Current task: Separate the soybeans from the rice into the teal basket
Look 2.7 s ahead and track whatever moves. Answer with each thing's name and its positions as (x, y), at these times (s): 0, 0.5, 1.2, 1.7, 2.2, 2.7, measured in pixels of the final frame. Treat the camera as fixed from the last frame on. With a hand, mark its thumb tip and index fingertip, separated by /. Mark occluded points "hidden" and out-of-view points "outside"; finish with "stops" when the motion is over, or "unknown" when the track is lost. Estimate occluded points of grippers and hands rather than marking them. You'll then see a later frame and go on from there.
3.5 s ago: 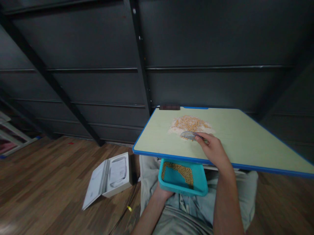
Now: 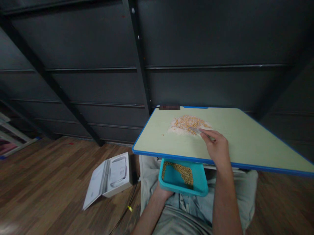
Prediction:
clear plastic protractor: (195, 131) (193, 132) (190, 134) (188, 135) (186, 138) (185, 140)
right hand: (202, 133)/(198, 130) (199, 134)/(195, 132) (197, 135)/(193, 133) (195, 137)/(191, 134) (193, 139)/(189, 136) (192, 140)/(188, 138)

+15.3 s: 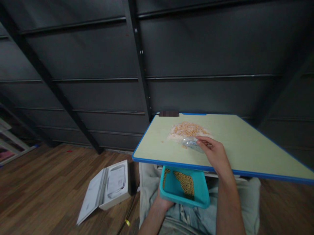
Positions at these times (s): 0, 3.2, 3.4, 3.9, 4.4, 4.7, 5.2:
teal plastic basket: (184, 186) (161, 181) (162, 181) (161, 181) (165, 183) (181, 189) (181, 189)
clear plastic protractor: (192, 143) (163, 141) (163, 135) (156, 147) (168, 147) (184, 147) (188, 143)
left hand: (173, 172)/(186, 176) (153, 172)/(162, 171) (154, 174)/(160, 173) (152, 173)/(158, 172) (155, 174)/(164, 172) (170, 182)/(176, 184) (169, 183)/(174, 184)
right hand: (197, 141)/(195, 139) (167, 140)/(163, 139) (167, 134)/(164, 133) (161, 143)/(156, 143) (173, 145)/(169, 143) (191, 146)/(187, 144) (195, 145)/(190, 145)

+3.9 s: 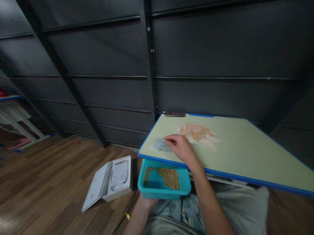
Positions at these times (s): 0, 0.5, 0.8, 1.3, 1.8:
teal plastic basket: (164, 179) (168, 181) (183, 190) stops
clear plastic protractor: (161, 145) (173, 146) (190, 148) (193, 144) (210, 139)
left hand: (156, 171)/(162, 170) (159, 172)/(167, 171) (173, 181)/(179, 184) (172, 182)/(177, 183) (173, 181)/(176, 185)
right hand: (167, 142)/(162, 141) (179, 145)/(175, 142) (197, 148)/(193, 145) (201, 147)/(196, 146) (217, 141)/(216, 138)

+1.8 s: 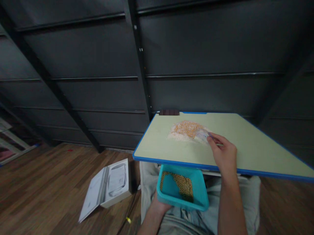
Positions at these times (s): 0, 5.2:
clear plastic protractor: (204, 136) (192, 141)
right hand: (210, 137)/(209, 135) (199, 141)/(196, 140)

